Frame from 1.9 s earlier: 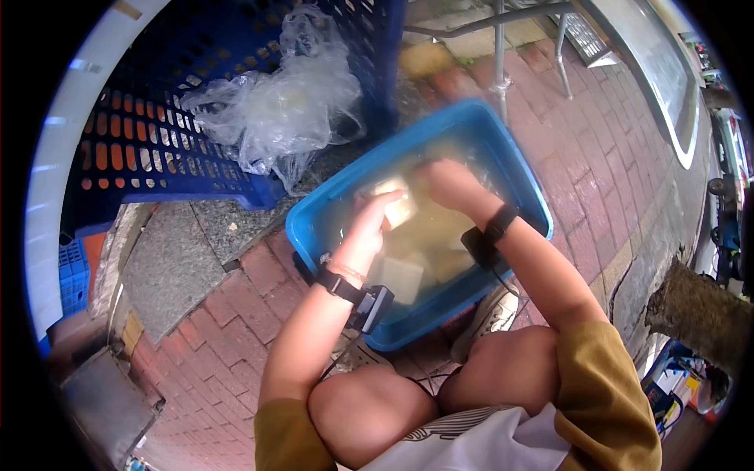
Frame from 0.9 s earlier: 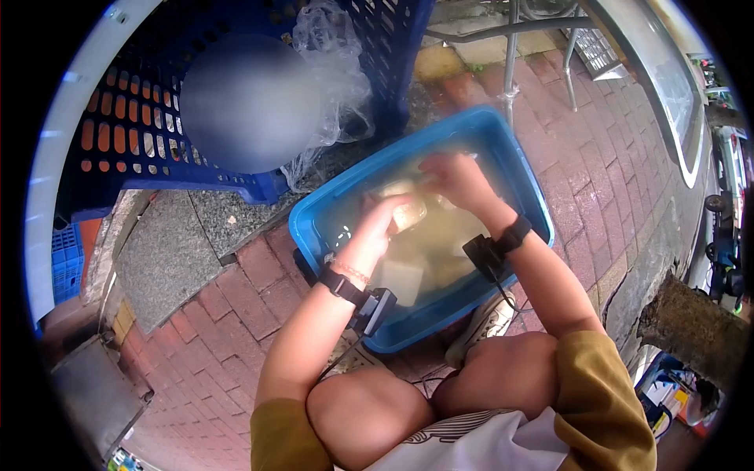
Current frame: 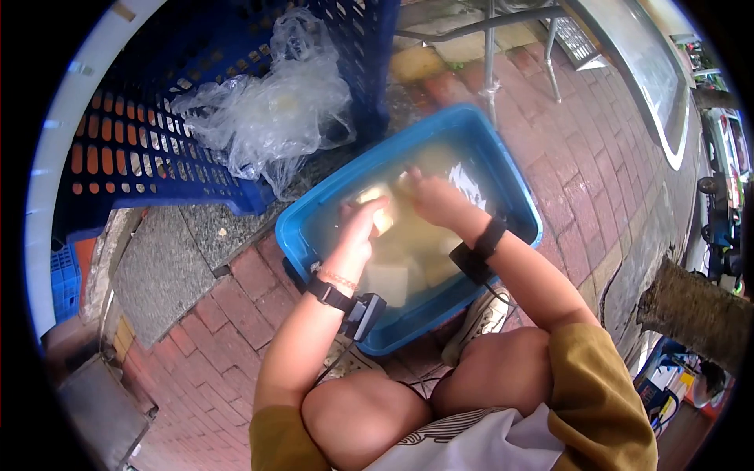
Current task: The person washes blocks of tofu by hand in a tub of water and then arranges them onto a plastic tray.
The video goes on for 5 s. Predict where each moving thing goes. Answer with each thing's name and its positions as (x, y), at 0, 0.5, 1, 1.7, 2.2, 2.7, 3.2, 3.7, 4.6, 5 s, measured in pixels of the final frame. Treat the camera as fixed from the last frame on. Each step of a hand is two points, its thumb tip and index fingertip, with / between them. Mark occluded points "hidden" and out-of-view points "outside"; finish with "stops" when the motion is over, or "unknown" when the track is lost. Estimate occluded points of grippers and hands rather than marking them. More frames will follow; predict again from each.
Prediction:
stack of pale tofu blocks: (376, 208) (380, 214) (379, 209) (374, 204) (379, 210) (379, 210) (394, 203) (453, 214) (427, 212) (451, 169)
left hand: (384, 195)/(373, 190) (391, 200)/(379, 192) (380, 194)/(369, 193) (358, 188)/(372, 184) (342, 188)/(369, 186) (350, 190)/(363, 188) (366, 180)/(392, 187) (427, 211)/(408, 144) (325, 151)/(388, 96) (362, 172)/(387, 174)
right hand: (418, 195)/(414, 169) (417, 195)/(424, 176) (413, 180)/(410, 164) (380, 177)/(391, 175) (385, 190)/(392, 181) (380, 193)/(385, 182) (396, 180)/(384, 187) (491, 244)/(438, 128) (396, 289)/(441, 143) (496, 184)/(435, 130)

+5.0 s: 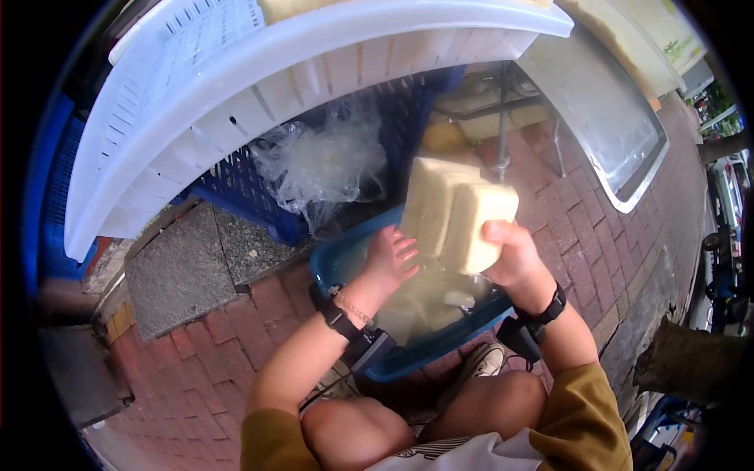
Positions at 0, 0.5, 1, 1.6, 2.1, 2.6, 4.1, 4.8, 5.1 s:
stack of pale tofu blocks: (457, 215) (437, 209) (434, 213) (593, 209) hidden outside outside hidden hidden
left hand: (389, 223)/(408, 228) (429, 200)/(459, 197) (418, 215)/(441, 217) (351, 231)/(365, 230) (347, 244)/(361, 240) (348, 251)/(367, 243) (353, 247)/(367, 239) (373, 250)/(375, 250) (409, 276)/(406, 273)
right hand: (483, 223)/(450, 191) (447, 190)/(421, 192) (443, 197)/(414, 191) (588, 306)/(600, 131) unknown

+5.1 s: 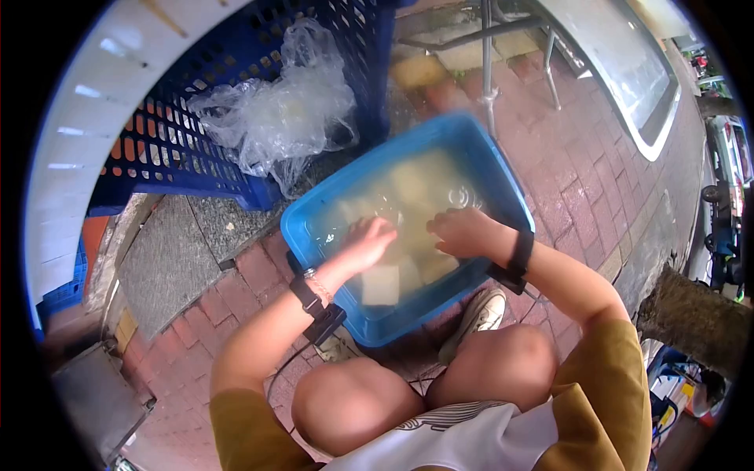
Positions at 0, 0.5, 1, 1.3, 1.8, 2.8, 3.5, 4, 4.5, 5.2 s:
pale square tofu block: (381, 285) (381, 289) (377, 287) (385, 252) (384, 212) (377, 199) (384, 198) (386, 201) (387, 197) (384, 192)
pale square tofu block: hidden hidden hidden (435, 217) (425, 199) (424, 181) (422, 179) (426, 174) (424, 174) (434, 174)
left hand: (392, 228)/(390, 224) (387, 302)/(391, 268) (370, 297)/(379, 281) (396, 235)/(391, 238) (392, 192)/(388, 195) (374, 204)/(391, 183) (375, 201)/(378, 193) (380, 203)/(384, 192) (382, 208)/(379, 197) (390, 196)/(386, 181)
right hand: (443, 241)/(439, 229) (452, 246)/(440, 229) (454, 242)/(440, 223) (420, 208)/(424, 191) (416, 186)/(420, 183) (433, 187)/(409, 161) (435, 186)/(428, 182) (433, 178)/(425, 174) (432, 179)/(431, 177) (438, 174)/(430, 167)

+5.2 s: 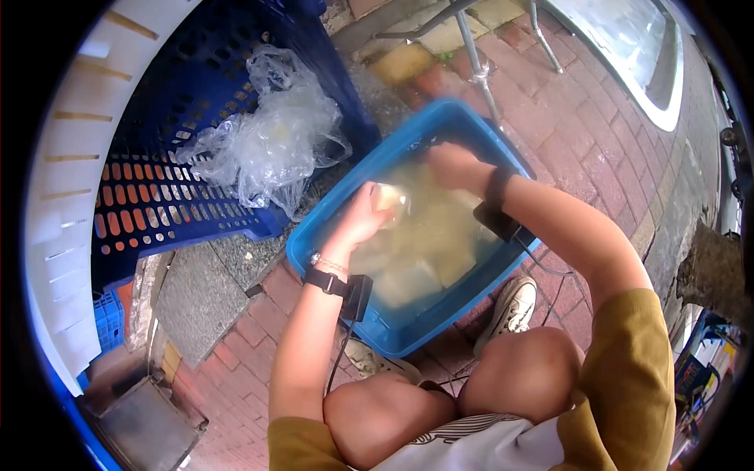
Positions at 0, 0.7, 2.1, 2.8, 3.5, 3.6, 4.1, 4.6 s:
pale square tofu block: (386, 199) (387, 211) (374, 219) (366, 210) (360, 218) stops
pale square tofu block: (435, 171) (429, 180) (396, 207) (381, 205) (377, 213) stops
pale square tofu block: hidden hidden hidden hidden hidden hidden (410, 252) (432, 236)
left hand: (391, 204)/(386, 188) (367, 189)/(389, 189) (365, 189)/(386, 192) (383, 186)/(386, 191) (381, 197)/(375, 191) (381, 195)/(374, 191) (380, 190)/(377, 191) (378, 190)/(374, 190)
right hand: (439, 170)/(430, 163) (410, 176)/(412, 173) (381, 200)/(399, 185) (377, 209)/(372, 193) (402, 258)/(394, 222) (417, 270)/(410, 249) (417, 278)/(411, 273) (436, 235)/(438, 224)

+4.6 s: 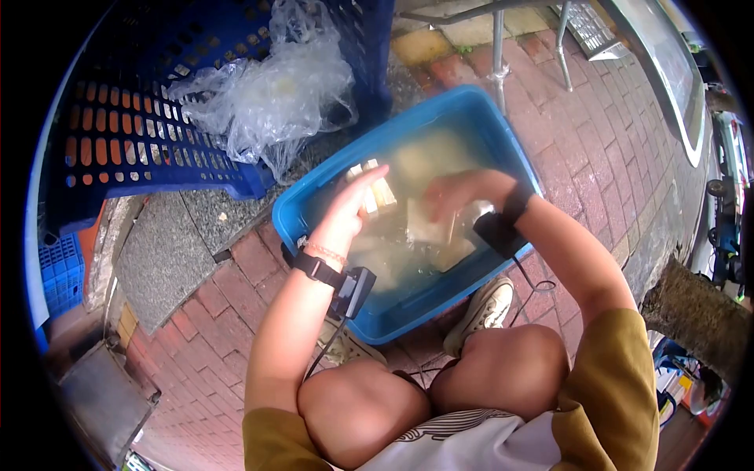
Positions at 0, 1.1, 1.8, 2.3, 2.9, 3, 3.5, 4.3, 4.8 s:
pale square tofu block: (362, 188) (384, 198) (377, 200) (365, 203) (374, 200) (377, 199) (361, 189) (366, 189) (369, 192)
pale square tofu block: (379, 186) (403, 192) (393, 196) (380, 201) (389, 195) (391, 195) (377, 187) stops
pale square tofu block: (429, 221) (425, 174) (411, 186) (397, 197) (409, 185) (408, 180) (394, 186) (386, 174) (389, 180)
left hand: (385, 163)/(378, 163) (405, 175)/(407, 170) (392, 171)/(397, 170) (380, 177)/(384, 174) (400, 175)/(387, 171) (401, 178)/(384, 170) (381, 163)/(379, 163) (390, 176)/(350, 181) (389, 176)/(368, 174)
right hand: (435, 221)/(435, 210) (416, 141)/(418, 151) (402, 147)/(402, 156) (390, 172)/(394, 164) (409, 170)/(416, 153) (407, 174)/(413, 158) (398, 196)/(391, 166) (442, 156)/(441, 131) (441, 158)/(432, 138)

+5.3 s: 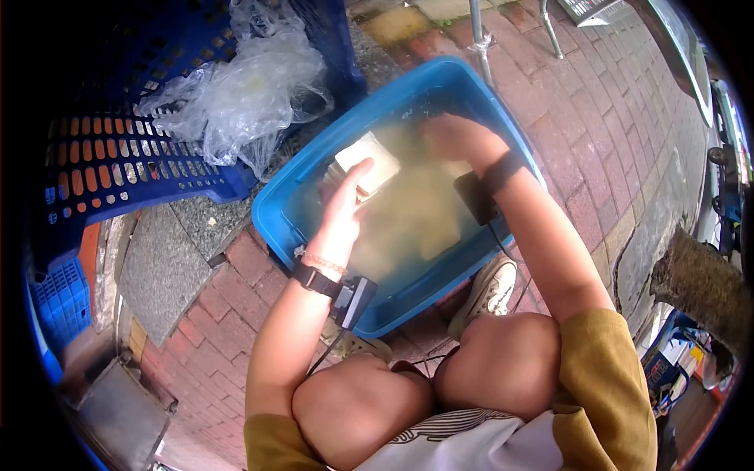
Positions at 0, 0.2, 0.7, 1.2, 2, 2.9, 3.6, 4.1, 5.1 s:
pale square tofu block: (435, 140) (438, 140) (421, 139) (419, 140) (420, 128) (417, 132) (414, 130) (415, 134) (412, 128)
right hand: (439, 143)/(430, 140) (449, 148)/(444, 136) (425, 148)/(421, 125) (416, 151)/(412, 129) (417, 135)/(418, 114) (425, 137)/(415, 119) (413, 140)/(409, 115) (419, 138)/(416, 125) (412, 137)/(412, 123)

